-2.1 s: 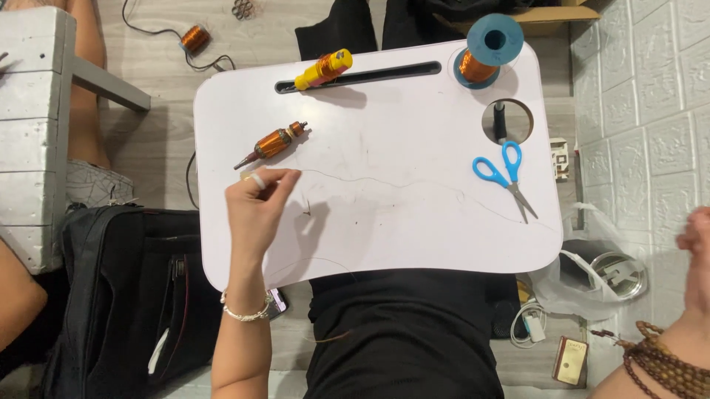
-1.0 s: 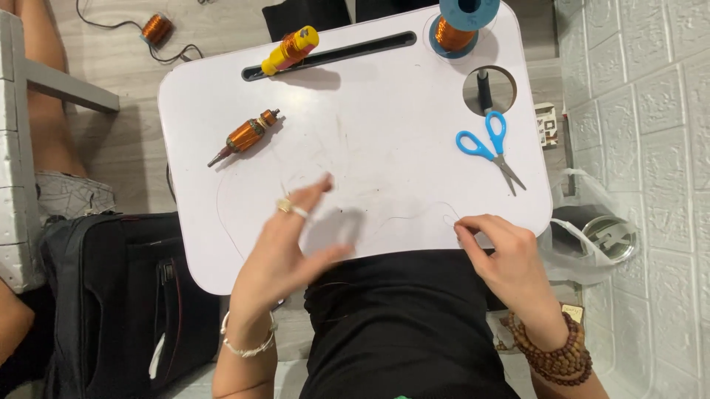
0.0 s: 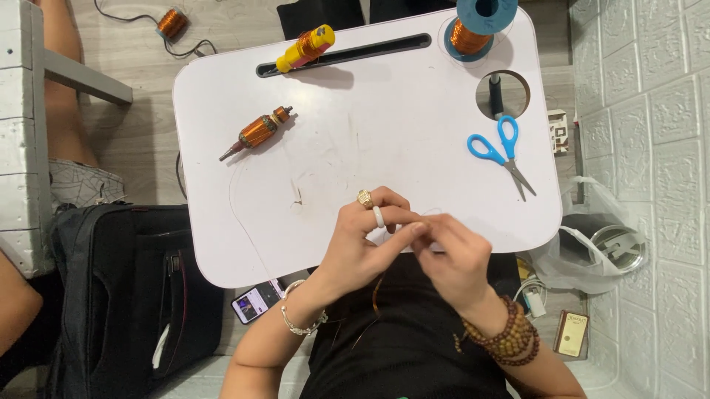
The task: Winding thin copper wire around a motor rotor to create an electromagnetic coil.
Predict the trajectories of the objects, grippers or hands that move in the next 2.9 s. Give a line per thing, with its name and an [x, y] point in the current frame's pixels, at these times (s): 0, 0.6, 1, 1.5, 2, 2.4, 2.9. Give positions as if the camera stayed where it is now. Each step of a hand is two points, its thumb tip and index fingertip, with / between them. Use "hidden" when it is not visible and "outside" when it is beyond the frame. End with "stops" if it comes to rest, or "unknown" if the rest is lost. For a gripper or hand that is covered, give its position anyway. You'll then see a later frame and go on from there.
thin copper wire strand: [426, 221] [422, 225] [413, 235] [393, 222] [406, 233] [403, 219] [405, 205]
left hand: [419, 226]/[424, 226] [413, 227]/[419, 222] [369, 250]/[372, 253] [384, 225]/[384, 221] [378, 243]/[384, 241] [354, 233]/[357, 232] [322, 218]/[326, 220]
right hand: [411, 223]/[410, 227] [425, 250]/[424, 208] [465, 218]/[457, 216] [438, 250]/[428, 190] [433, 233]/[427, 237] [467, 214]/[458, 222] [516, 204]/[507, 205]

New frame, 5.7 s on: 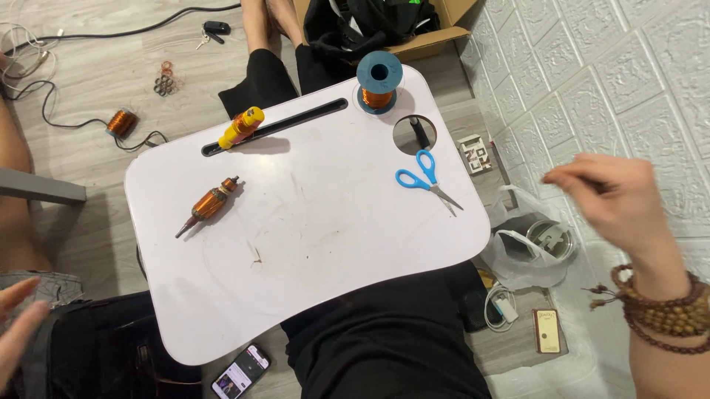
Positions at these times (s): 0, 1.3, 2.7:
thin copper wire strand: [388, 225] [310, 270] [316, 243]
left hand: [41, 308]/[31, 282] [264, 243]/[264, 243] [270, 267]/[269, 269]
right hand: [556, 180]/[546, 181] [392, 218]/[384, 202] [372, 212]/[367, 220]

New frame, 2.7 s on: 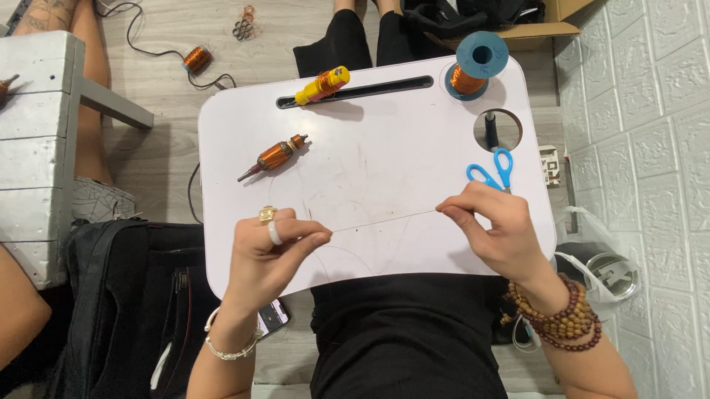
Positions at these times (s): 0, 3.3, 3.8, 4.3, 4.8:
thin copper wire strand: [380, 222] [323, 263] [388, 366] [391, 274] [316, 258]
left hand: [329, 235]/[329, 237] [225, 251]/[228, 242] [292, 265]/[289, 215] [375, 273]/[378, 283] [265, 251]/[271, 241]

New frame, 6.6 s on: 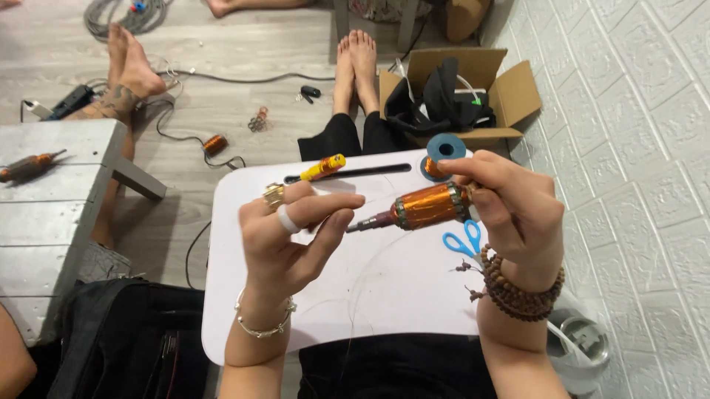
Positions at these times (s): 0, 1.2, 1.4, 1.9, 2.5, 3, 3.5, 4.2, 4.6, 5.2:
copper-wound motor rotor: [429, 206] [441, 198] [430, 191] [414, 181] [397, 182] [400, 182] [412, 182] [401, 203] [393, 198] [389, 194]
thin copper wire strand: [362, 277] [367, 274] [366, 253] [401, 261] [406, 231] [405, 243] [364, 248] [371, 225] [389, 234] [428, 254]
left hand: [356, 213]/[358, 201] [335, 202]/[335, 192] [331, 209]/[330, 205] [381, 239]/[376, 244] [466, 350]/[463, 337] [445, 345]/[458, 335] [286, 374]/[302, 370] [346, 233]/[342, 228] [365, 245]/[364, 238] [432, 284]/[429, 277]
right hand: [466, 193]/[448, 167] [502, 192]/[483, 154] [483, 189]/[469, 152] [460, 183]/[456, 149] [448, 188]/[448, 156] [455, 189]/[454, 149] [460, 180]/[452, 146] [462, 199]/[449, 162] [435, 204]/[434, 168] [423, 215]/[428, 178]

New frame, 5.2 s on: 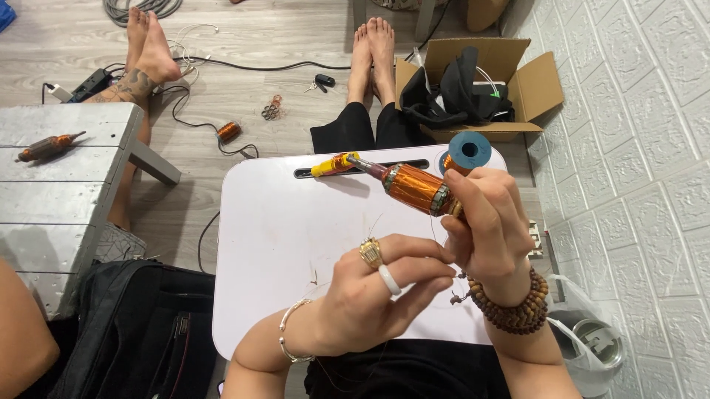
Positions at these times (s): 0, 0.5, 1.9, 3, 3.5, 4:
copper-wound motor rotor: [417, 188] [416, 191] [429, 201] [415, 220] [415, 210] [460, 193]
thin copper wire strand: [444, 253] [451, 257] [348, 281] [446, 264] [426, 293] [418, 298]
left hand: [447, 283]/[444, 276] [466, 313]/[464, 304] [345, 227]/[343, 222] [372, 187]/[382, 185] [373, 183]/[379, 176] [370, 190]/[357, 148]
right hand: [439, 212]/[447, 174] [447, 206]/[451, 172] [474, 190]/[454, 172] [454, 235]/[460, 151] [409, 231]/[405, 189] [460, 211]/[447, 176]

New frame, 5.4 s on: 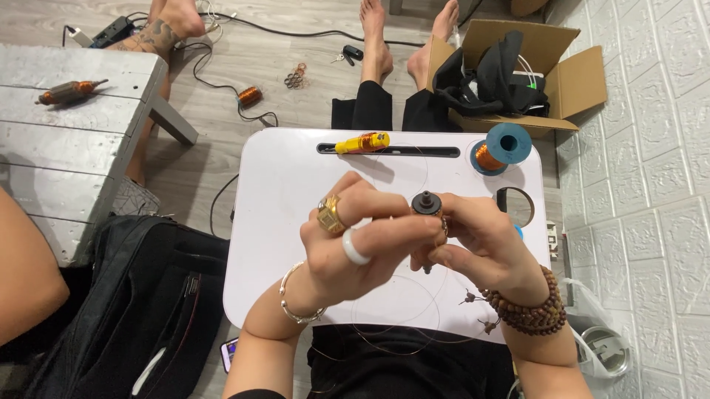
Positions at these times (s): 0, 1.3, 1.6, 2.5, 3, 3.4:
copper-wound motor rotor: [427, 221] [447, 210] [453, 212] [454, 218] [432, 228] [422, 224]
thin copper wire strand: [405, 301] [427, 288] [428, 292] [401, 276] [393, 275] [387, 274]
left hand: [433, 230]/[431, 227] [428, 194]/[427, 197] [429, 194]/[430, 200] [433, 182]/[433, 179] [417, 181]/[418, 180] [410, 187]/[414, 187]
right hand: [432, 257]/[417, 229] [463, 231]/[423, 206] [464, 237]/[424, 209] [468, 234]/[425, 220] [433, 244]/[417, 236] [412, 235]/[409, 222]

